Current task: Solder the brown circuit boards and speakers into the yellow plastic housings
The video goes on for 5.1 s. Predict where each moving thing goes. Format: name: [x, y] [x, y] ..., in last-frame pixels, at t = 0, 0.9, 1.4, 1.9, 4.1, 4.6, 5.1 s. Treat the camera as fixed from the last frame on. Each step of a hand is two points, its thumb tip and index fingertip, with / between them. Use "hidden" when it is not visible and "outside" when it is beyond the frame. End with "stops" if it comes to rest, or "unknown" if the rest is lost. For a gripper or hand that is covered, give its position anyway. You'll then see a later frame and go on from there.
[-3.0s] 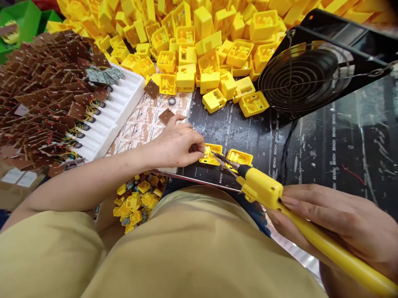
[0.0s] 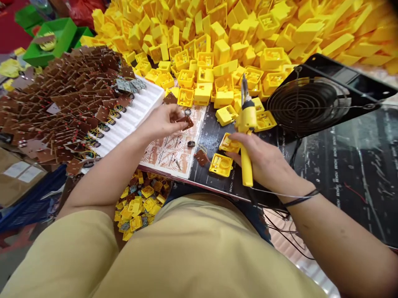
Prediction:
yellow soldering gun: [247, 123] [301, 173] [297, 184] [292, 195] hidden [281, 186] hidden
yellow plastic housing: [221, 165] [214, 180] stops
yellow plastic housing: [230, 143] [233, 160] stops
brown circuit board with speaker: [201, 156] [209, 161] [208, 166] [208, 166] hidden hidden hidden
left hand: [189, 124]/[185, 119] [216, 164]/[215, 162] [218, 154]/[218, 156] [222, 157]/[219, 158] [223, 153]/[222, 154] stops
right hand: [230, 153]/[232, 139] [260, 186]/[268, 187] unknown

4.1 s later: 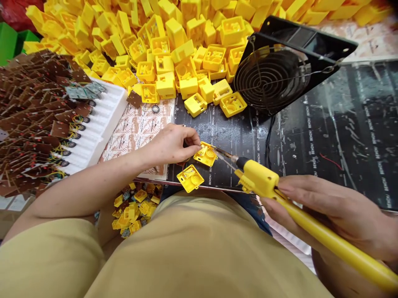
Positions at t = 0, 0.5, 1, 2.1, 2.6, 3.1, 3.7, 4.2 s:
yellow soldering gun: hidden [244, 177] hidden [280, 133] [243, 131] [231, 136] [220, 136] [222, 134]
yellow plastic housing: [195, 104] [195, 104] [195, 104] [192, 141] [191, 147] [202, 158] stops
yellow plastic housing: [233, 104] [233, 104] [233, 104] [233, 104] [224, 154] [225, 162] stops
brown circuit board with speaker: [134, 99] [134, 99] [134, 99] [134, 99] [134, 99] [138, 125] [143, 165] [159, 148]
left hand: [195, 148]/[195, 149] [194, 147]/[197, 149] [195, 147]/[196, 147] [197, 128]/[195, 130] [193, 161]/[196, 139] [148, 115]/[154, 109] [168, 152]/[170, 157] [164, 132]/[162, 132]

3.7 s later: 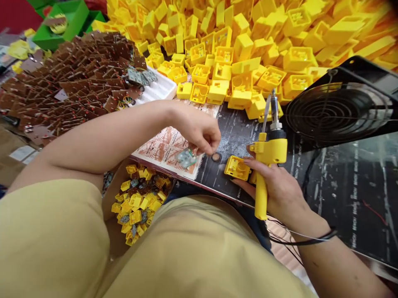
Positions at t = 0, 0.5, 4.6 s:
yellow soldering gun: [269, 151] [274, 150] [334, 196]
yellow plastic housing: [254, 176] [256, 176] [271, 178]
brown circuit board with speaker: [186, 157] [196, 146] hidden
left hand: [210, 152]/[207, 157] [206, 132]/[200, 132] [226, 157]/[225, 158]
right hand: [237, 179]/[242, 163] [233, 181]/[246, 161] [317, 230]/[358, 195]

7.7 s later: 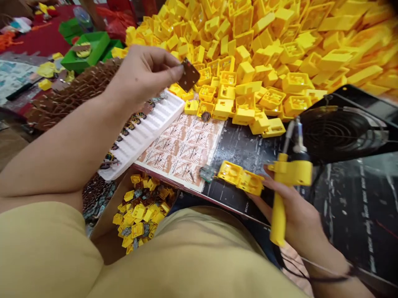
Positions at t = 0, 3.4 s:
yellow soldering gun: [290, 173] [345, 185]
yellow plastic housing: [229, 172] [217, 170]
yellow plastic housing: [251, 183] [236, 182]
brown circuit board with speaker: [188, 75] [208, 169]
left hand: [193, 74]/[184, 77] [229, 160]/[225, 160]
right hand: [252, 190]/[258, 179] [301, 202]/[312, 179]

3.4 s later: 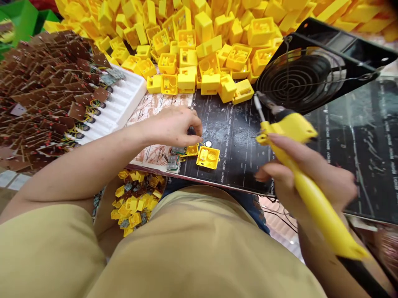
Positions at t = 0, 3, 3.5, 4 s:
yellow soldering gun: [291, 137] [302, 169] hidden hidden
yellow plastic housing: [192, 150] [160, 167] hidden hidden
yellow plastic housing: [208, 157] [178, 169] hidden hidden
yellow plastic housing: [243, 91] [243, 91] [242, 90] [214, 156]
yellow plastic housing: [227, 88] [227, 88] [216, 108] [205, 127]
left hand: [197, 138]/[195, 138] [170, 175]/[182, 168] [248, 98]/[243, 81] [201, 162]/[210, 138]
right hand: [258, 163]/[263, 138] [298, 192]/[342, 168] unknown

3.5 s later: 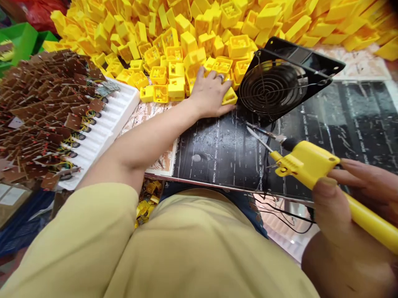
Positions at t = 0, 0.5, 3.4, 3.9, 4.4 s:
yellow plastic housing: [229, 96] [205, 158] [205, 158] [205, 158] hidden
yellow plastic housing: [204, 113] [195, 131] [182, 132] stops
yellow plastic housing: hidden [187, 149] [186, 151] [186, 151] [193, 158]
brown circuit board with speaker: hidden hidden [38, 42] [151, 117] [149, 154]
left hand: [235, 103]/[230, 88] [194, 164]/[201, 141] [16, 17]/[72, 53] [143, 126]/[159, 123] [140, 144]/[141, 135]

